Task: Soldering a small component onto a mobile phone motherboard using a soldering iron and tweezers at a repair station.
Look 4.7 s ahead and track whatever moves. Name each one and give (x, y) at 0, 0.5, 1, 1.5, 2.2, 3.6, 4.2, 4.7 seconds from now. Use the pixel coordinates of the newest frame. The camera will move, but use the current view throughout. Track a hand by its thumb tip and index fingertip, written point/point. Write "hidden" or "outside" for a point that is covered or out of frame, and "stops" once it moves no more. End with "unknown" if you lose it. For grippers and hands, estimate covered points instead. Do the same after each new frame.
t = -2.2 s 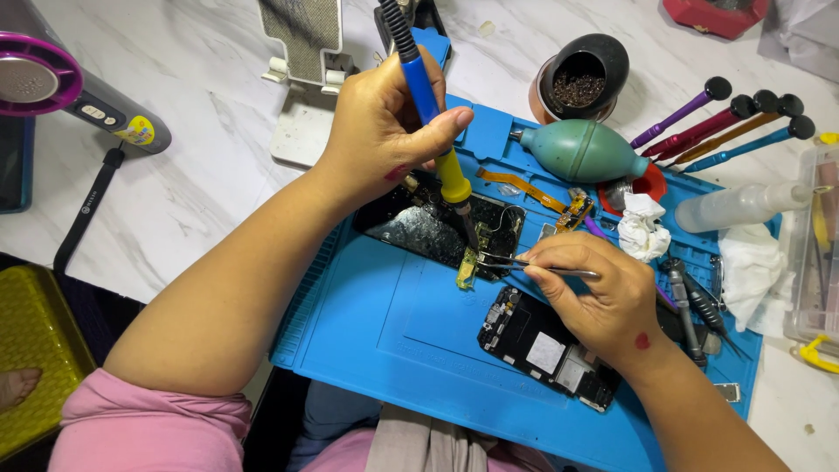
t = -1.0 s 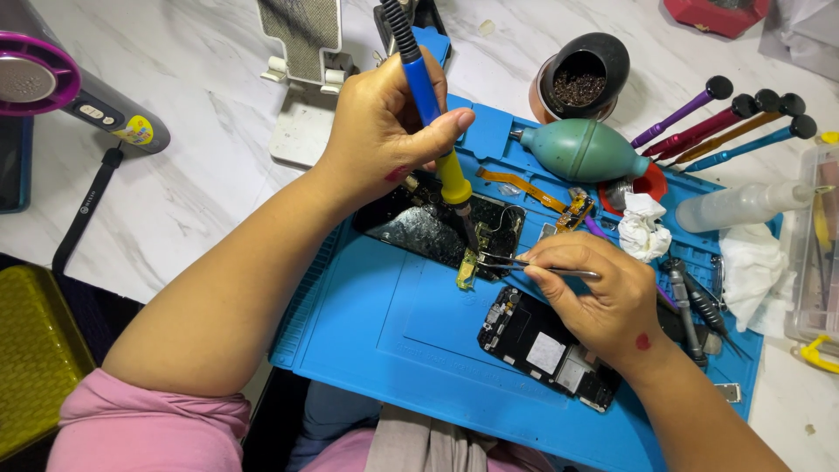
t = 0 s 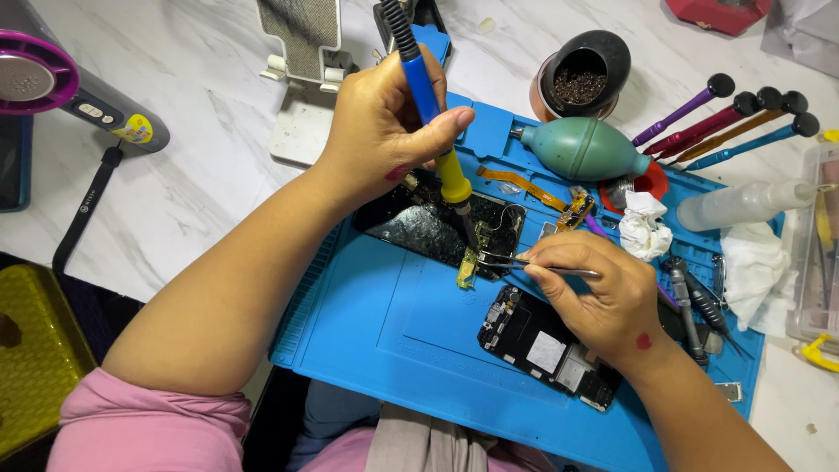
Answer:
blue and yellow soldering iron: (430, 117) (429, 117) (428, 116) (427, 104) (332, 137) (339, 184) stops
metal tweezers: (539, 267) (538, 268) (540, 268) (545, 267) (539, 244) (536, 236) stops
left hand: (472, 116)/(439, 110) (470, 116)/(437, 111) (472, 115)/(440, 109) (463, 98)/(431, 96) (369, 136)/(323, 121) (386, 175)/(346, 177) stops
right hand: (530, 268)/(534, 267) (530, 268)/(534, 267) (529, 268)/(533, 267) (537, 268)/(538, 266) (531, 248)/(535, 247) (531, 242)/(534, 233) (528, 240)/(532, 235) (524, 241)/(530, 236)

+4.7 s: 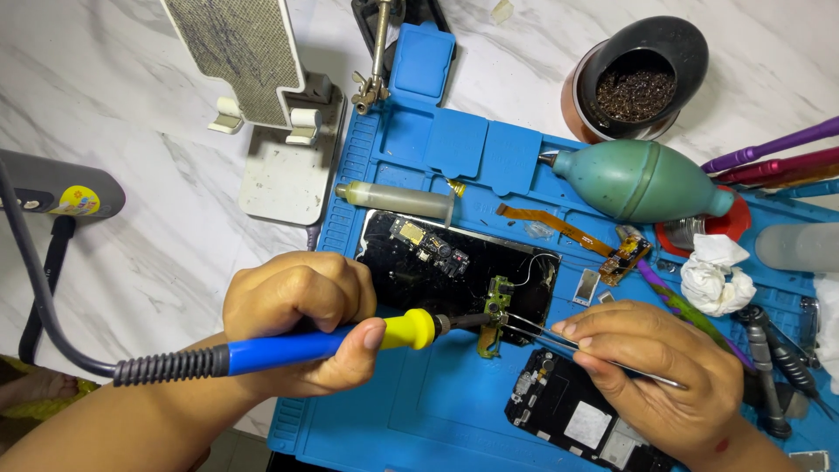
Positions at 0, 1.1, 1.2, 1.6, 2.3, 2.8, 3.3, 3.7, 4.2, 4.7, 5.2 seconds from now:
blue and yellow soldering iron: (319, 346) (331, 283) (330, 279) (331, 268) (321, 274) (321, 276) (322, 278) (328, 279) stops
left hand: (381, 319)/(326, 327) (381, 260)/(331, 271) (382, 256)/(333, 267) (377, 243)/(332, 257) (369, 250)/(323, 265) (370, 254)/(324, 265) (371, 257)/(326, 268) (374, 257)/(329, 268) (381, 260)/(333, 271) stops

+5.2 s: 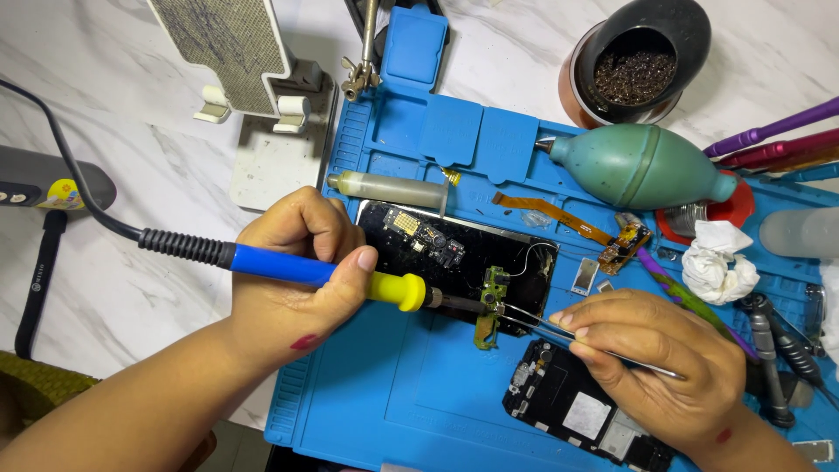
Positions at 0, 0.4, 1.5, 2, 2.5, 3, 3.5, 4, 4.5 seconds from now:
blue and yellow soldering iron: (321, 273) (321, 272) (328, 241) (330, 226) (324, 254) (326, 249) (331, 218) (322, 238) (324, 240)
left hand: (370, 252)/(324, 264) (371, 249)/(320, 261) (374, 221)/(331, 232) (380, 206)/(333, 218) (369, 232)/(325, 243) (375, 227)/(327, 237) (378, 197)/(334, 211) (368, 215)/(326, 227) (372, 220)/(326, 231)

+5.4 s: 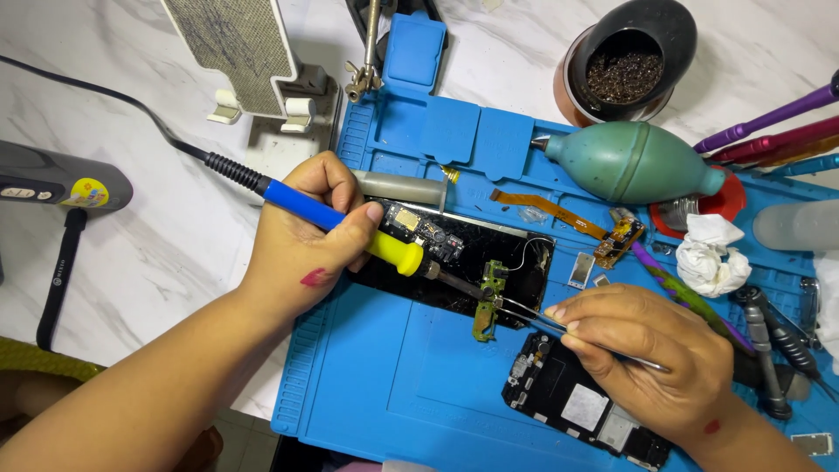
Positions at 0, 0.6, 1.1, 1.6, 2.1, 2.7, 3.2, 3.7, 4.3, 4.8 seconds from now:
blue and yellow soldering iron: (336, 222) (324, 229) (327, 229) (329, 231) (329, 234) (333, 229) (320, 227) (326, 231) (329, 248) (318, 238)
left hand: (379, 206)/(337, 215) (368, 208)/(329, 218) (370, 210)/(330, 221) (373, 213)/(334, 223) (373, 215)/(332, 228) (378, 210)/(334, 222) (364, 207)/(324, 218) (371, 211)/(331, 221) (375, 230)/(325, 239) (364, 215)/(321, 226)

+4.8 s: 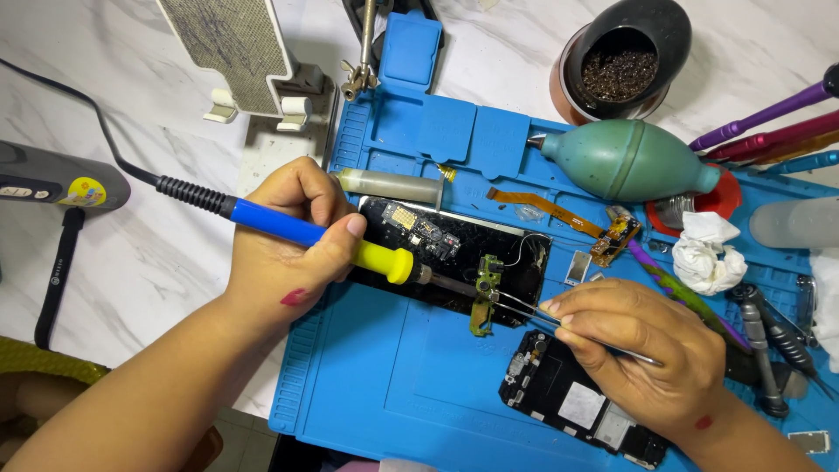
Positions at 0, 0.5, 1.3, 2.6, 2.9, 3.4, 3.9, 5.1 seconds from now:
blue and yellow soldering iron: (315, 236) (324, 239) (322, 243) (323, 233) (329, 213) (328, 228) (348, 236) (315, 273)
left hand: (360, 214)/(317, 225) (368, 218)/(324, 228) (367, 222)/(321, 235) (368, 212)/(323, 224) (376, 197)/(331, 206) (373, 229)/(346, 222) (376, 244)/(351, 223) (337, 275)/(307, 257)

